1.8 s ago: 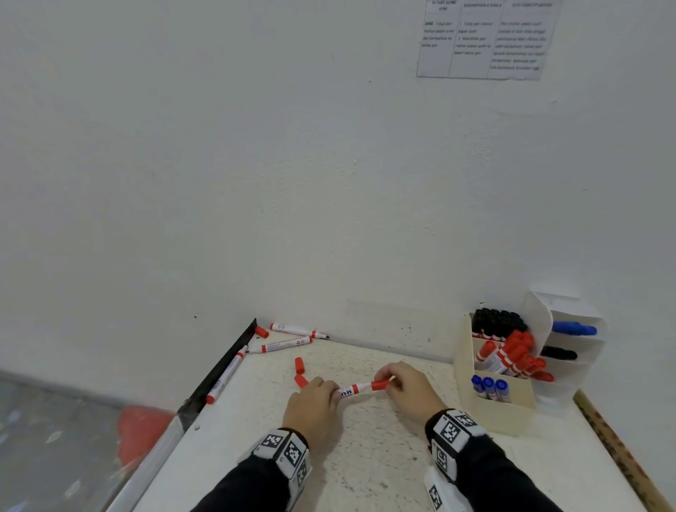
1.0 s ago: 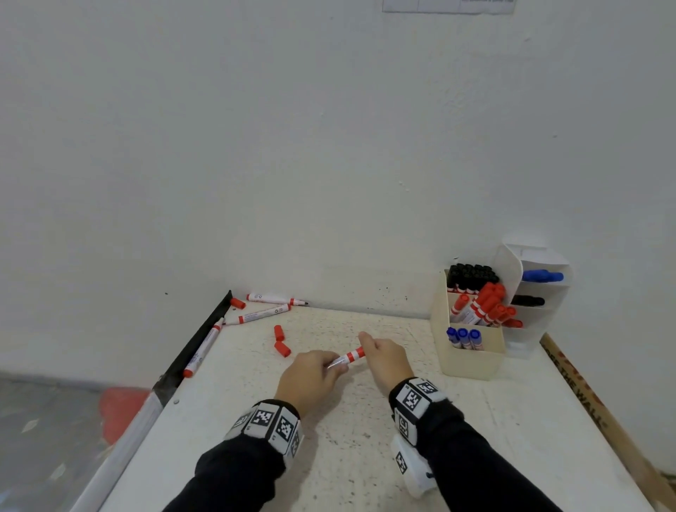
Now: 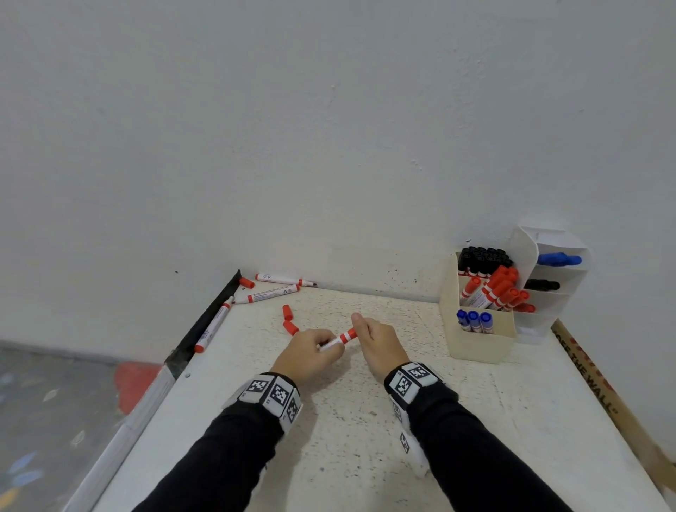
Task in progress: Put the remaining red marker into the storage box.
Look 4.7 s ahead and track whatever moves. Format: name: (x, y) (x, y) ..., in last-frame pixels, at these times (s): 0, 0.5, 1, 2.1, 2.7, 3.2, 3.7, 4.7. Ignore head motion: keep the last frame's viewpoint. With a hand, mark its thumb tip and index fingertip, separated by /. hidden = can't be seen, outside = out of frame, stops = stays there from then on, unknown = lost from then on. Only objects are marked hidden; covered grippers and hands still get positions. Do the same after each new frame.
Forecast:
red whiteboard marker: (333, 343) (340, 336) (332, 330) (351, 324) (506, 278) (474, 292) hidden hidden
red whiteboard marker: (213, 327) (213, 327) (217, 316) (281, 327) (326, 321) (316, 325) (263, 325) (288, 330)
red marker cap: (352, 334) (360, 327) (361, 320) (385, 309) (537, 257) (482, 281) hidden hidden
red marker cap: (290, 327) (290, 327) (290, 327) (290, 327) (290, 327) (290, 327) (290, 327) (327, 335)
left hand: (342, 345)/(340, 356) (308, 324)/(310, 308) (229, 336)/(214, 315) (282, 329)/(279, 339) (324, 324)/(320, 329) (318, 329)/(311, 329) (264, 328)/(257, 326) (286, 329)/(284, 323)
right hand: (352, 313)/(358, 341) (365, 306)/(369, 336) (367, 305)/(361, 327) (393, 298)/(382, 308) (530, 255)/(528, 252) (484, 282)/(477, 278) (370, 279)/(361, 275) (324, 336)/(316, 328)

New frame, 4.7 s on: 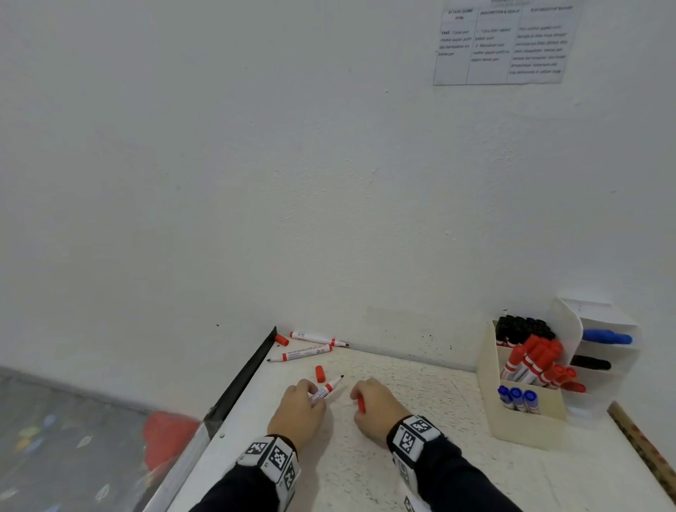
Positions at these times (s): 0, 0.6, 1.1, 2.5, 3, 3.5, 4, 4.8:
red whiteboard marker: (321, 394) (378, 406) (382, 413) (517, 329) (513, 364) hidden hidden hidden
red whiteboard marker: (302, 354) (302, 354) (302, 354) (302, 354) (302, 354) (302, 354) (302, 354) (322, 363)
red marker cap: (361, 403) (403, 401) (403, 405) (537, 300) (527, 346) hidden hidden hidden
red marker cap: (320, 374) (320, 374) (320, 374) hidden hidden (293, 387) (267, 377) (278, 374)
left hand: (320, 392)/(318, 386) (372, 403)/(375, 400) (390, 414)/(384, 430) (344, 387)/(339, 368) (332, 390)/(332, 384) (294, 389)/(296, 385) (273, 375)/(268, 368) (275, 373)/(276, 365)
right hand: (358, 403)/(349, 394) (408, 403)/(395, 395) (400, 377)/(408, 410) (522, 293)/(520, 298) (519, 342)/(515, 334) (414, 322)/(411, 322) (310, 366)/(300, 342) (331, 361)/(323, 358)

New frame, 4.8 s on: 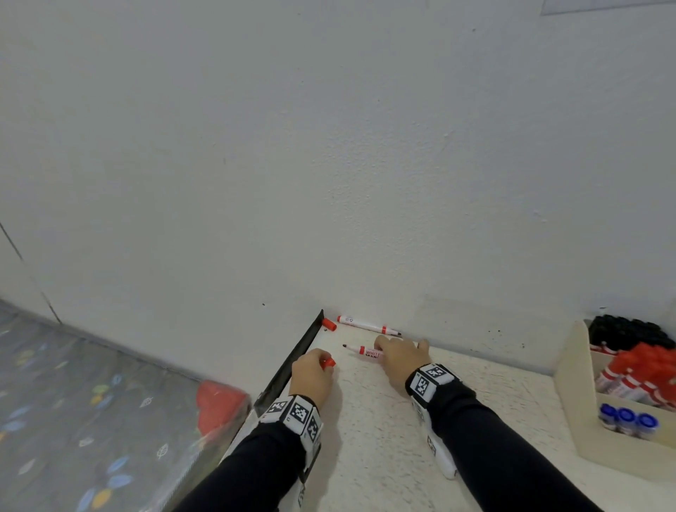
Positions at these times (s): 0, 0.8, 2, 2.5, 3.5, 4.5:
red whiteboard marker: (374, 353) (429, 385) (467, 384) (460, 379) (647, 336) (642, 325)
red whiteboard marker: (369, 325) (369, 325) (369, 325) (368, 327) (420, 371) (402, 388)
red marker cap: (328, 363) (404, 387) (461, 344) (464, 332) outside outside
left hand: (325, 361)/(325, 352) (410, 391)/(410, 372) (389, 343)/(384, 327) (390, 335)/(388, 322) (423, 370)/(417, 358) (406, 382)/(401, 370)
right hand: (385, 352)/(376, 348) (449, 380)/(433, 372) (463, 352)/(461, 365) (462, 341)/(456, 345) (675, 319)/(668, 293) outside

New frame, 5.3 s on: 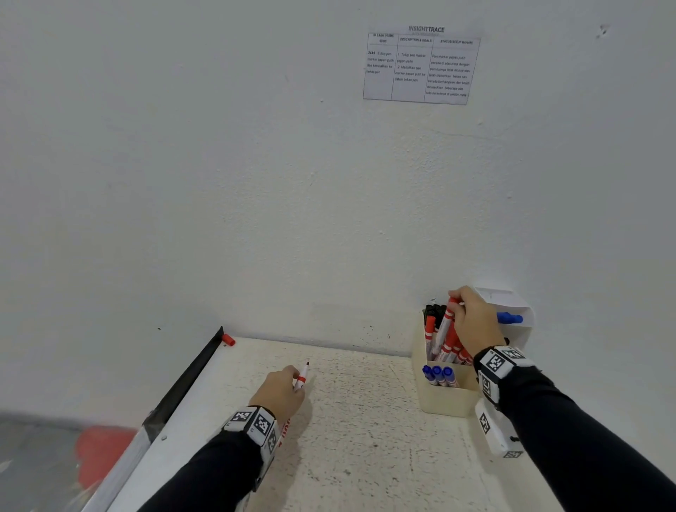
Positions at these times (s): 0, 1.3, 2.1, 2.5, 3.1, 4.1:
red whiteboard marker: (297, 387) (212, 363) (217, 355) (273, 362) (335, 376) (425, 350)
red marker cap: (228, 339) (228, 339) (251, 357) (302, 341) (354, 361) (442, 319)
left hand: (299, 382)/(297, 372) (210, 364)/(210, 363) (220, 354)/(216, 351) (277, 362)/(280, 354) (330, 375)/(341, 375) (411, 347)/(406, 336)
right hand: (457, 299)/(450, 296) (271, 356)/(265, 350) (249, 351)/(250, 344) (302, 345)/(300, 337) (360, 363)/(347, 358) (435, 312)/(432, 308)

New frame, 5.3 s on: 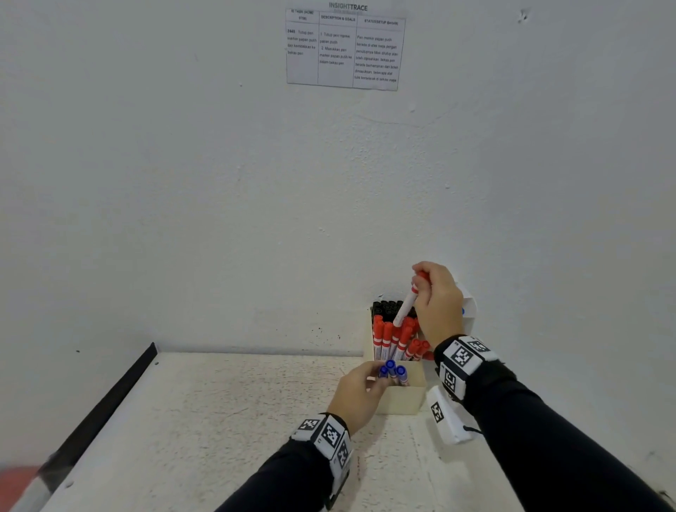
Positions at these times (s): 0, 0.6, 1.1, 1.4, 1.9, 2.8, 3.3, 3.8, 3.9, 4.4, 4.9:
red whiteboard marker: (408, 302) (391, 325) (412, 315) (406, 330) (411, 336) hidden hidden hidden hidden hidden hidden
red marker cap: (420, 280) (393, 299) (417, 286) (413, 307) (415, 319) hidden hidden hidden hidden hidden hidden
right hand: (422, 275)/(416, 269) (387, 298)/(389, 289) (415, 284)/(408, 280) (414, 300)/(405, 298) (407, 322)/(409, 312) (411, 341)/(411, 323) (406, 338)/(409, 339) (463, 358)/(493, 334) (468, 349)/(485, 325) (446, 364)/(439, 358) (402, 382)/(396, 369)

